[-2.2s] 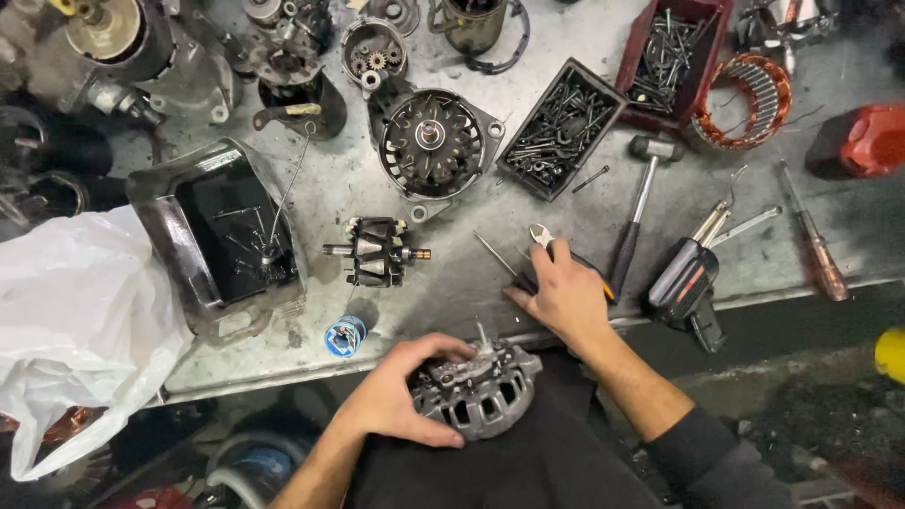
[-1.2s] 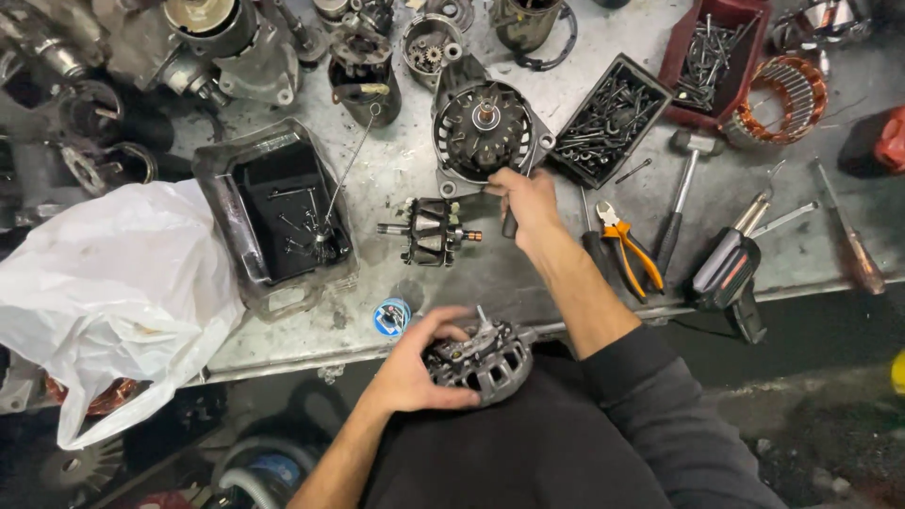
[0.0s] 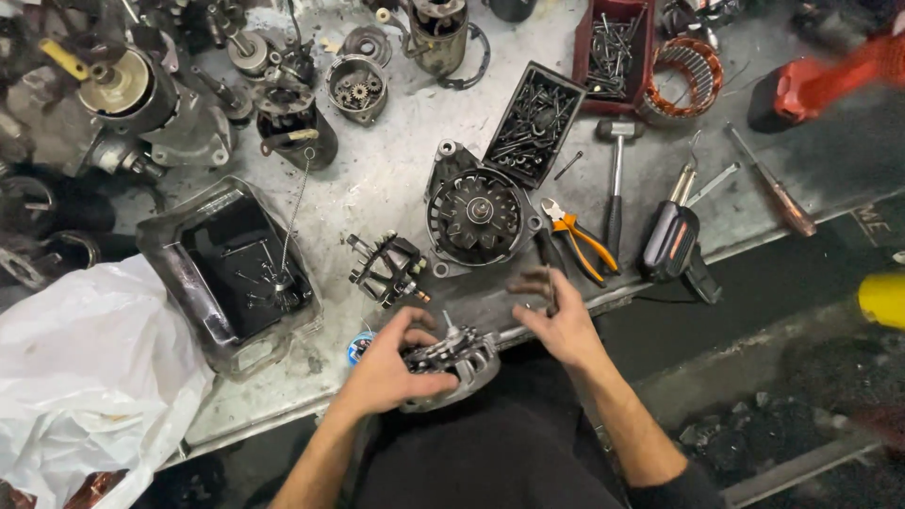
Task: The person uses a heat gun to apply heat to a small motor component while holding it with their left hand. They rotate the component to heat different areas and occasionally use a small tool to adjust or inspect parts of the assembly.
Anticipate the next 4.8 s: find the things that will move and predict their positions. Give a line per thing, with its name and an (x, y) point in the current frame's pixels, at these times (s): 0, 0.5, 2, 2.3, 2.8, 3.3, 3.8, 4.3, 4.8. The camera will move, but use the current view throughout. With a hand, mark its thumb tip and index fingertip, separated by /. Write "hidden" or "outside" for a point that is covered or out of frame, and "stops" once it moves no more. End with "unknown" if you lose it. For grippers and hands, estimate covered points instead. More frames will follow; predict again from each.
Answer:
silver slotted alternator end cover: (452, 370) (512, 312) (523, 289) (523, 283) (531, 298) stops
black-handled screwdriver: hidden hidden hidden hidden (611, 330) (494, 301) (471, 295) (467, 307) (467, 302)
black soldering gun: (672, 243) (672, 243) (672, 243) (672, 243) (672, 243) (680, 251) (767, 288) (743, 331) (754, 327)
left hand: (449, 386)/(433, 323) (504, 321)/(470, 304) (479, 309)/(475, 281) (494, 312)/(469, 273) (598, 362)/(585, 328) (488, 313)/(488, 297) (454, 310)/(454, 295) (476, 313)/(467, 300) (473, 311)/(459, 299)
right hand: (517, 310)/(523, 274) (547, 312)/(541, 278) (565, 297)/(579, 258) (582, 300)/(609, 258) (636, 307)/(581, 316) (694, 294)/(724, 231) (722, 327)/(760, 274) (739, 391)/(699, 340) (752, 391)/(719, 337)

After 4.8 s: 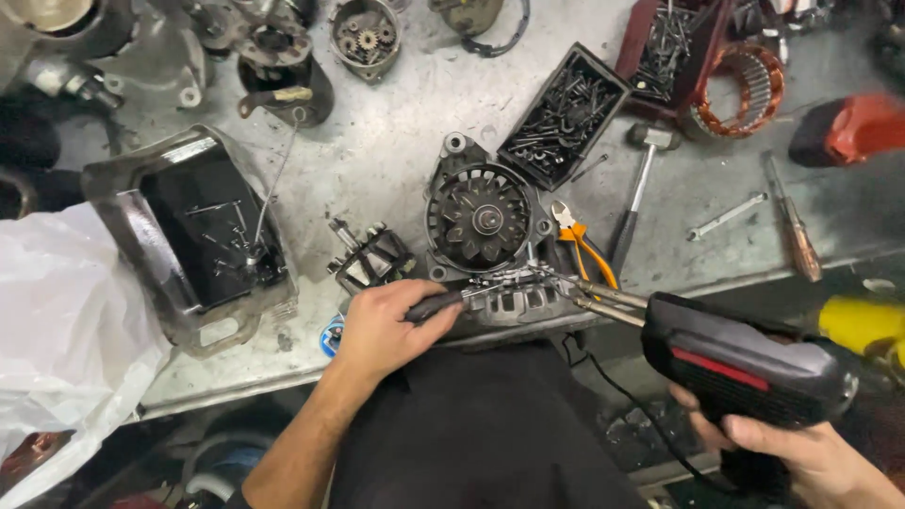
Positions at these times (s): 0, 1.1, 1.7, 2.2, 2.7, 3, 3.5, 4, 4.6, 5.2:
black-handled screwdriver: (450, 298) (458, 301) (458, 301) (455, 301) (454, 303) (454, 303) (463, 304) stops
black soldering gun: (742, 362) (723, 345) (724, 357) (728, 328) (732, 335) (734, 336) (736, 336) (736, 333) (740, 351) (743, 364)
left hand: (455, 310)/(441, 293) (460, 316)/(450, 296) (461, 313)/(450, 296) (462, 312)/(451, 294) (461, 314)/(450, 296) (461, 314)/(451, 296) (462, 320)/(461, 297) (460, 318)/(469, 295) (468, 319)/(463, 297) (470, 320)/(460, 295)
right hand: (727, 429)/(702, 362) (712, 413)/(688, 371) (711, 428)/(709, 399) (726, 397)/(701, 355) (731, 405)/(713, 360) (727, 405)/(724, 371) (722, 404)/(715, 369) (735, 402)/(718, 364) (726, 420)/(695, 347) (750, 414)/(719, 346)

